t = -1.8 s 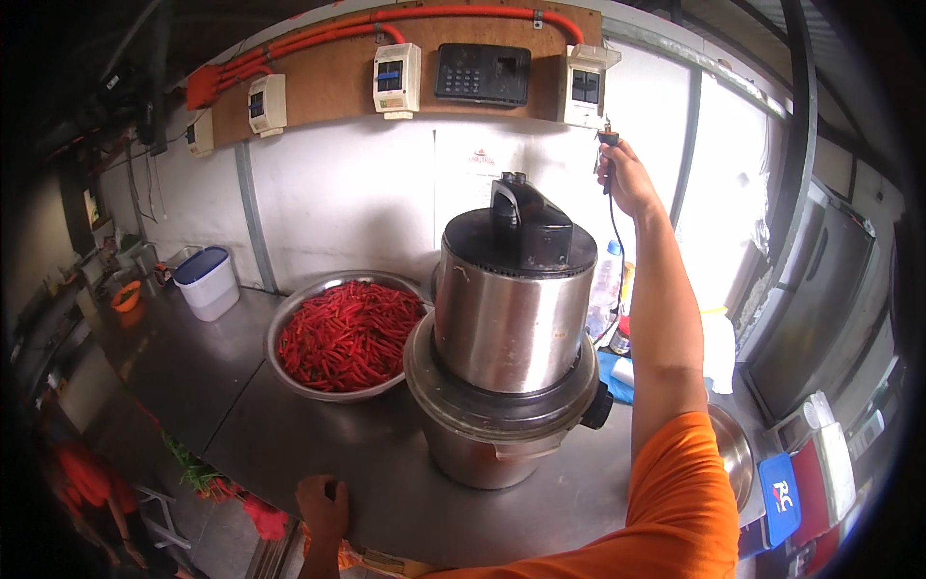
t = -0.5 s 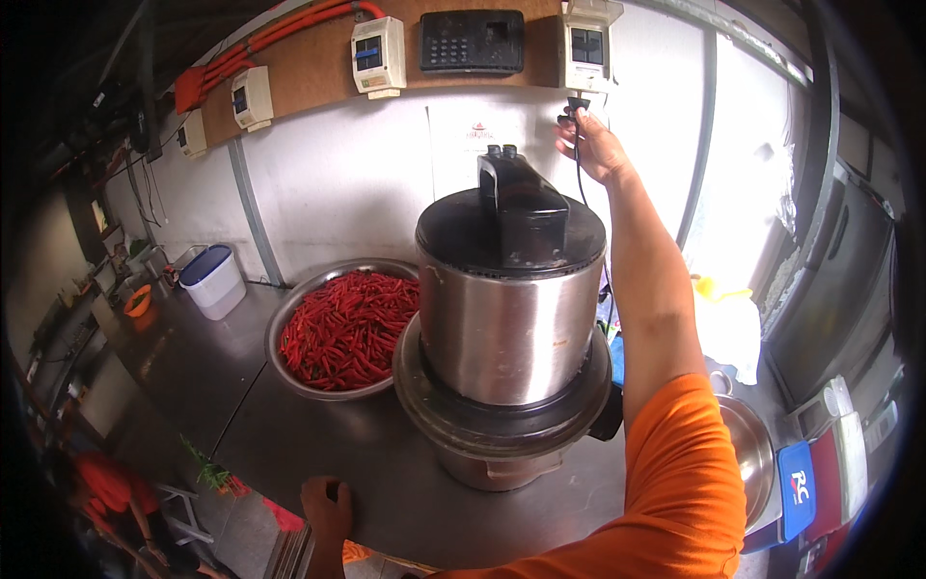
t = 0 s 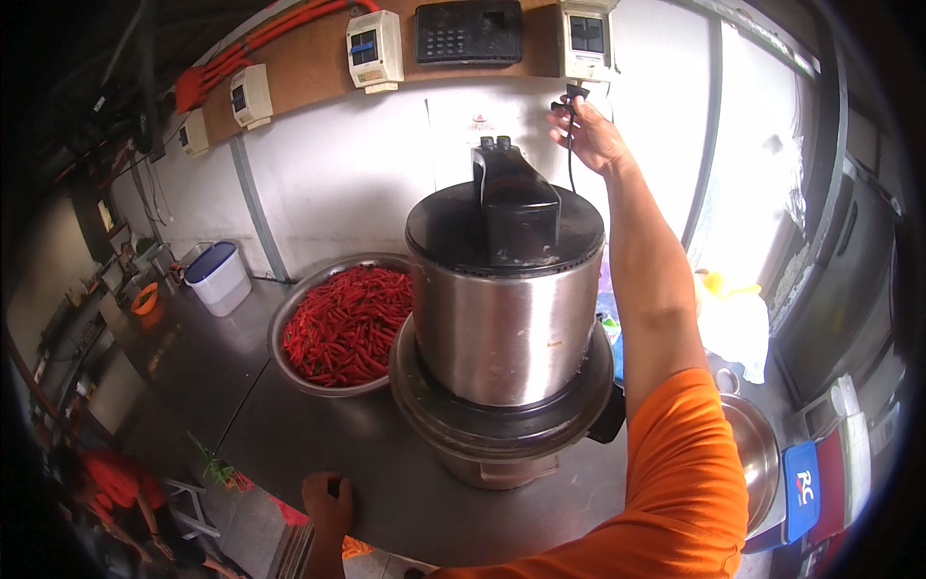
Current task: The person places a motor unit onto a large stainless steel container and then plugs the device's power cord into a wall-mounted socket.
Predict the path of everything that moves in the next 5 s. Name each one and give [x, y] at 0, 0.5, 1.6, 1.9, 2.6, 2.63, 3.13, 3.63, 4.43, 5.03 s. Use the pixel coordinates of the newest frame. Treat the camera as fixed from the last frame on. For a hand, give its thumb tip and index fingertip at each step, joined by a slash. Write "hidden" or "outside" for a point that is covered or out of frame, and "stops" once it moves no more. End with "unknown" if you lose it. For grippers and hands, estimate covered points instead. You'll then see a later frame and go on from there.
large stainless steel container with clear lid: [499, 446] [499, 446] [499, 446] [499, 446] [499, 446] [499, 446] [499, 446] [502, 393] [493, 430] [490, 430]
left hand: [345, 485]/[336, 480] [344, 484]/[337, 481] [390, 382]/[387, 351] [401, 313]/[422, 305] [420, 288]/[444, 281] [419, 289]/[442, 282] [399, 349]/[402, 341] [629, 444]/[622, 419] [613, 526]/[606, 518] [423, 250]/[445, 259]
right hand: [577, 97]/[568, 102] [579, 89]/[569, 94] [604, 55]/[622, 51] [613, 50]/[636, 54] [587, 63]/[611, 58] [585, 65]/[601, 60] [530, 148]/[500, 134] [495, 150]/[472, 160] [421, 194]/[456, 199] [480, 193]/[513, 151]

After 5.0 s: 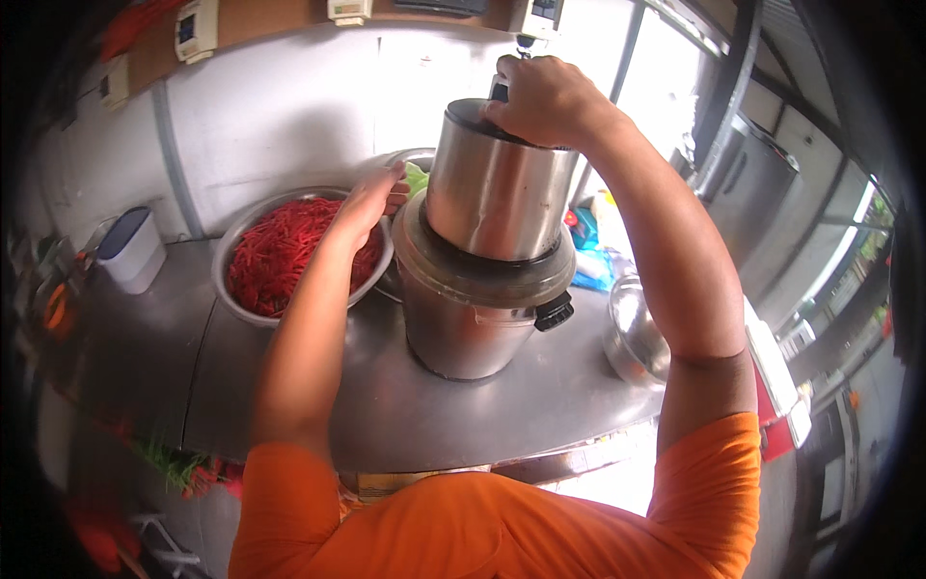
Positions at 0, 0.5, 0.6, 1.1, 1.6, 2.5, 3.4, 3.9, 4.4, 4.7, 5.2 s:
steel motor unit with black handle: [501, 177] [495, 176] [499, 179] [508, 182] [509, 188] [513, 203] [514, 204] [512, 205] [502, 206] [477, 202] [452, 203]
large stainless steel container with clear lid: [469, 318] [472, 317] [474, 319] [472, 330] [470, 329] [478, 351] [475, 352] [477, 354] [479, 355] [468, 355] [456, 354]
left hand: [395, 162]/[407, 173] [456, 177]/[474, 184] [452, 183]/[472, 185] [419, 195]/[433, 194] [401, 213]/[414, 198] [405, 307]/[381, 254] [385, 266]/[392, 278] [386, 260]/[395, 275] [369, 288]/[372, 292] [363, 277]/[370, 274] [345, 263]/[353, 248]
right hand: [493, 104]/[509, 80] [544, 118]/[523, 77] [550, 122]/[523, 79] [537, 114]/[546, 100] [518, 108]/[528, 90] [514, 133]/[524, 107] [513, 133]/[532, 101] [503, 130]/[526, 108] [492, 129]/[512, 105] [481, 126]/[496, 98] [479, 124]/[488, 100]

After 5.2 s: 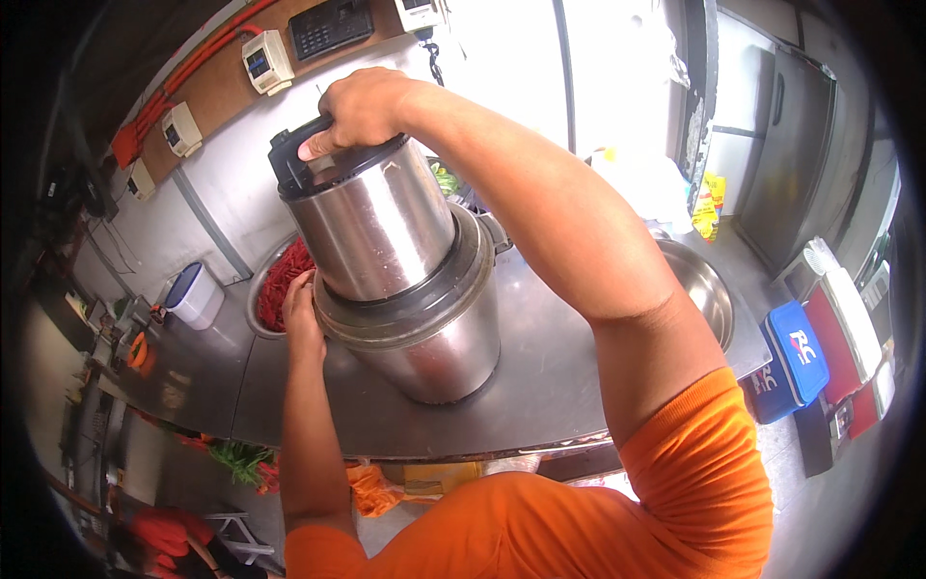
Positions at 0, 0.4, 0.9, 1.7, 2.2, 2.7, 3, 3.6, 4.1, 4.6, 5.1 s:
steel motor unit with black handle: [369, 214] [370, 214] [372, 211] [386, 204] [385, 204] [388, 206] [379, 205] [362, 205] [362, 205] [362, 206] [315, 166]
large stainless steel container with clear lid: [431, 347] [430, 348] [435, 347] [450, 344] [447, 338] [443, 338] [440, 335] [427, 335] [427, 340] [429, 339] [425, 330]
left hand: [305, 283]/[315, 269] [306, 283]/[315, 267] [310, 287]/[315, 269] [325, 286]/[333, 272] [327, 284]/[332, 271] [320, 283]/[330, 271] [318, 283]/[328, 272] [302, 283]/[317, 269] [257, 199]/[259, 189] [330, 137]/[344, 118] [291, 60]/[293, 49]
right hand: [302, 162]/[342, 124] [290, 157]/[342, 123] [294, 152]/[348, 119] [304, 145]/[361, 113] [316, 131]/[369, 114] [326, 148]/[367, 114] [318, 144]/[349, 101] [493, 216]/[481, 213] [490, 263]/[500, 233] [474, 293]/[501, 237] [427, 391]/[464, 316]

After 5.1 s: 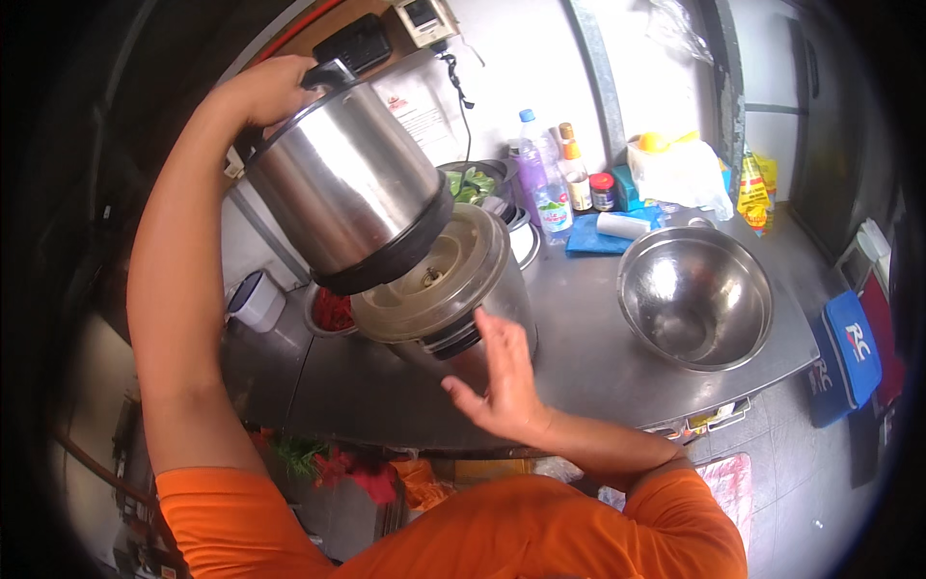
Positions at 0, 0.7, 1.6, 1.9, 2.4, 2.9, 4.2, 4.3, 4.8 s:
steel motor unit with black handle: [347, 181] [361, 205] [399, 193] [409, 206] [422, 202] [454, 204] [436, 204] [440, 204] [465, 195]
left hand: [311, 92]/[311, 82] [332, 135]/[331, 116] [369, 121]/[379, 93] [376, 128]/[391, 97] [377, 126]/[398, 101] [399, 123]/[422, 107] [378, 283]/[370, 264] stops
right hand: [451, 380]/[482, 309] [360, 403]/[350, 347] [443, 429]/[423, 381] [474, 417]/[462, 375] [473, 403]/[471, 375] [448, 405]/[451, 385] [321, 128]/[390, 125] [325, 124]/[393, 125] [373, 99]/[417, 101]

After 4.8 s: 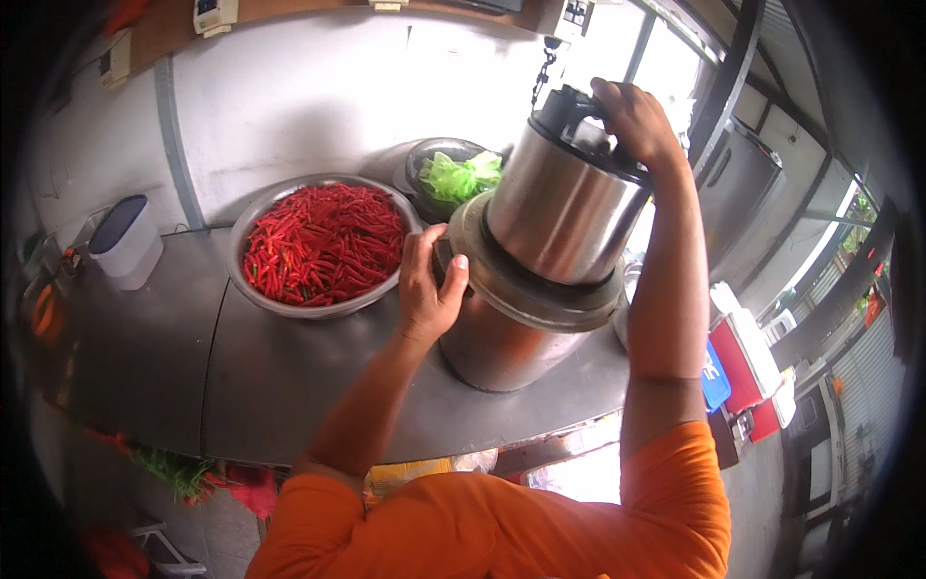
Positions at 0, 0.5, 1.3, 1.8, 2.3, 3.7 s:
steel motor unit with black handle: [567, 195] [556, 194] [516, 181] [518, 187] [515, 195] [512, 185]
large stainless steel container with clear lid: [509, 337] [512, 338] [503, 330] [511, 331] [503, 329] [503, 317]
left hand: [461, 257]/[442, 227] [468, 271]/[447, 240] [410, 261]/[405, 235] [428, 259]/[417, 232] [421, 258]/[424, 240] [421, 257]/[415, 234]
right hand: [596, 79]/[594, 100] [584, 89]/[568, 84] [558, 71]/[548, 86] [566, 68]/[556, 93] [564, 73]/[552, 97] [559, 16]/[580, 15]

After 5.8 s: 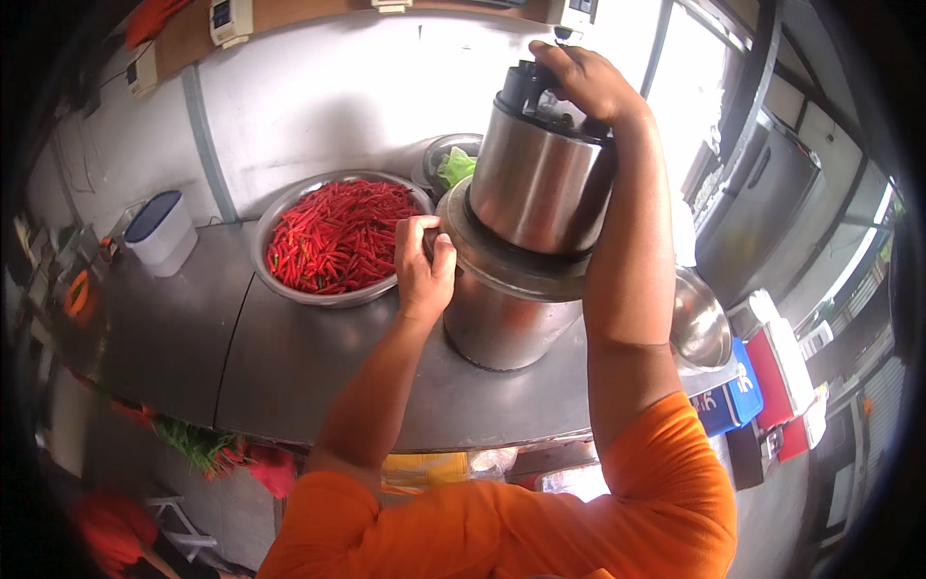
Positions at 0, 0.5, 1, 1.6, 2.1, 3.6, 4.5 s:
steel motor unit with black handle: [543, 171] [545, 172] [550, 173] [555, 176] [554, 174] [520, 169] [524, 160]
left hand: [446, 237]/[435, 223] [443, 235]/[436, 221] [447, 237]/[441, 221] [452, 238]/[444, 223] [453, 237]/[442, 223] [415, 220]/[422, 230] [426, 333]/[409, 323]
right hand: [537, 51]/[542, 56] [546, 54]/[541, 57] [550, 57]/[543, 54] [556, 61]/[546, 64] [557, 60]/[545, 62] [520, 48]/[520, 63] [517, 76]/[536, 78]

